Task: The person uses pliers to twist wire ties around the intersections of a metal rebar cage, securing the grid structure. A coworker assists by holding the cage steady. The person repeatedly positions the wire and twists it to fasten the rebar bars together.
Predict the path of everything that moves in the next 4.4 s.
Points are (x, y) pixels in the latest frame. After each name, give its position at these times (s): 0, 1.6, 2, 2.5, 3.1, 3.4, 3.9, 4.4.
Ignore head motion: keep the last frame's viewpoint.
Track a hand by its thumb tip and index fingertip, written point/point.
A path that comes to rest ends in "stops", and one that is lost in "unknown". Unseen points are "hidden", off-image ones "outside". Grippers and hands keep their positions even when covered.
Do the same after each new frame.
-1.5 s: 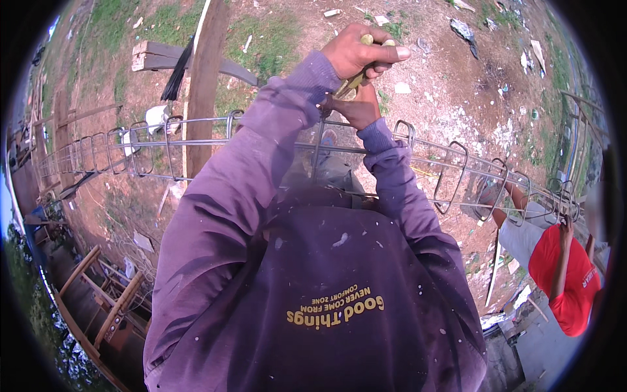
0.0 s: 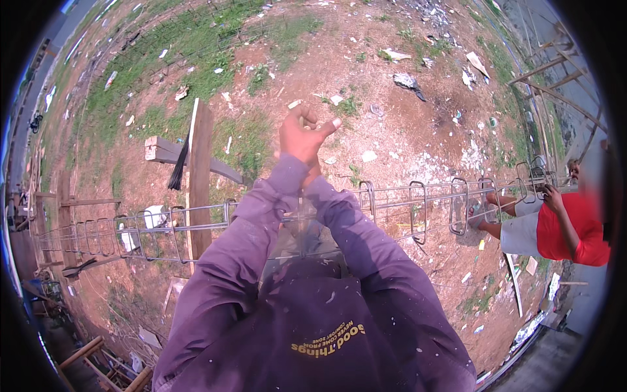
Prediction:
yellow-handled pliers: hidden (285, 151) (286, 159) (292, 151) (288, 124) (282, 156) (284, 151) (289, 153)
left hand: (330, 119)/(318, 126) (305, 118)/(290, 121) (304, 118)/(314, 128) (310, 108)/(315, 121) (324, 114)/(309, 116) (294, 112)/(305, 121) (292, 117)/(297, 119) (310, 111)/(298, 123)
right hand: (281, 158)/(285, 151) (276, 166)/(280, 150) (290, 163)/(288, 160) (280, 167)/(281, 162) (276, 154)/(285, 147) (276, 169)/(276, 165) (274, 168)/(278, 164) (277, 161)/(281, 153)

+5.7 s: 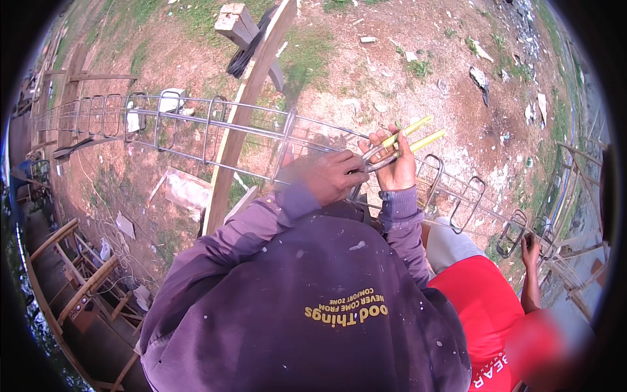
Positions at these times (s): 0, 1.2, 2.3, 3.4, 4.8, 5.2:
yellow-handled pliers: (400, 145) (406, 169) (404, 180) stops
left hand: (350, 183)/(364, 176) (264, 165)/(269, 162) (238, 175)/(260, 173) (185, 118)/(194, 118) (209, 96)/(211, 92) (226, 95)/(228, 93)
right hand: (402, 133)/(392, 128) (378, 167)/(385, 167) (279, 196)/(274, 202) (216, 143)/(225, 155) (228, 105)/(231, 115) (223, 104)/(231, 114)

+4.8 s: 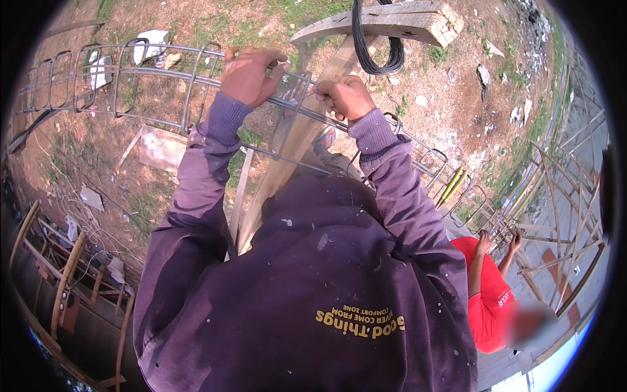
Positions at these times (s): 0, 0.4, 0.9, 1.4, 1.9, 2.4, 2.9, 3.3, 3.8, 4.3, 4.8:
left hand: (287, 67)/(282, 59) (309, 71)/(306, 66) (308, 71)/(303, 68) (312, 89)/(303, 72) (309, 83)/(300, 74) (310, 79)/(303, 76) (311, 77)/(305, 73) (309, 76)/(303, 74) (298, 89)/(302, 71) (313, 76)/(308, 65) (292, 79)/(303, 65)
right hand: (318, 89)/(318, 101) (321, 91)/(329, 106) (322, 88)/(333, 95) (338, 69)/(348, 75) (320, 73)/(325, 69) (316, 97)/(326, 64) (312, 94)/(321, 58) (307, 101)/(313, 97) (306, 93)/(309, 84) (305, 66)/(309, 67) (348, 112)/(356, 103)

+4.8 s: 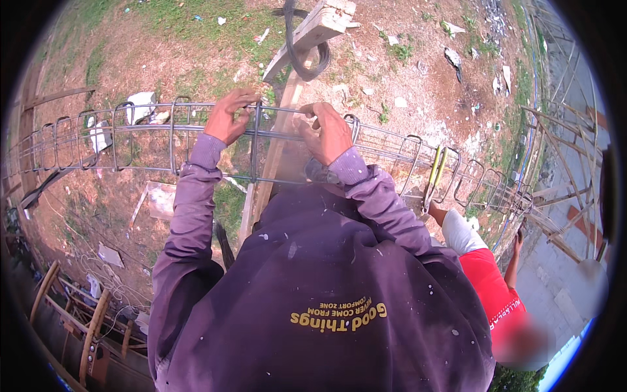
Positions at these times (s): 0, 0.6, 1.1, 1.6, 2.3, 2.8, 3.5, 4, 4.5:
yellow-handled pliers: (435, 174) (431, 171) (428, 171) (432, 177) (394, 164) (390, 168) (383, 172) (387, 172) (314, 90)
left hand: (251, 110)/(258, 96) (243, 109)/(255, 95) (230, 105)/(233, 92) (232, 99)/(237, 89) (229, 103)/(240, 92) (230, 102)/(245, 89) (229, 101)/(243, 93) (239, 110)/(250, 100) (256, 116)/(263, 87)
right hand: (304, 124)/(311, 115) (432, 175)/(448, 175) (416, 174)/(429, 174) (414, 183)/(427, 181) (375, 169)/(378, 169) (376, 169)/(376, 172) (369, 172)/(371, 174) (376, 173)/(380, 163) (317, 78)/(315, 56)

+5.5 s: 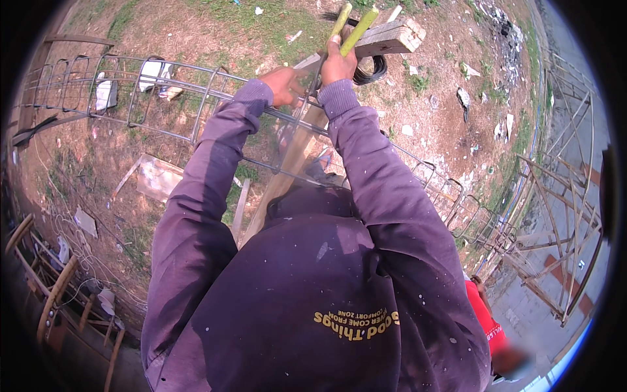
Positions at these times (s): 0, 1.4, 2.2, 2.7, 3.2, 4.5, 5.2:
yellow-handled pliers: (341, 45) (340, 52) (341, 55) (329, 131) (329, 51) (311, 50) hidden
left hand: (296, 104)/(306, 70) (300, 105)/(306, 71) (355, 46)/(333, 11) (390, 178)/(375, 167) (382, 40)/(365, 35) (341, 3)/(339, 9) (352, 3)/(337, 6)
right hand: (332, 39)/(344, 31) (335, 43)/(348, 34) (324, 47)/(326, 51) (301, 131)/(320, 119) (293, 65)/(299, 53) (285, 66)/(287, 60) (283, 61)/(296, 56)

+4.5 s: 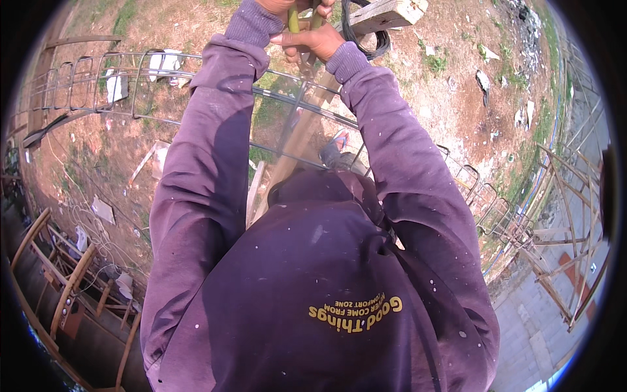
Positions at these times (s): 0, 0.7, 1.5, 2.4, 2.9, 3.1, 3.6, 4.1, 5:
yellow-handled pliers: (306, 29) hidden hidden (418, 172) (422, 230) (412, 249) (413, 258) (413, 250) (416, 254)
left hand: outside outside outside (370, 58)/(366, 41) (329, 22)/(326, 15) (315, 8)/(310, 1) outside outside (508, 252)/(509, 245)
right hand: (280, 48)/(284, 41) (280, 42)/(295, 36) (281, 39)/(292, 37) (424, 169)/(418, 154) (430, 233)/(422, 220) (419, 251)/(414, 241) (418, 258)/(414, 250) (418, 249)/(413, 243) (415, 256)/(415, 251)

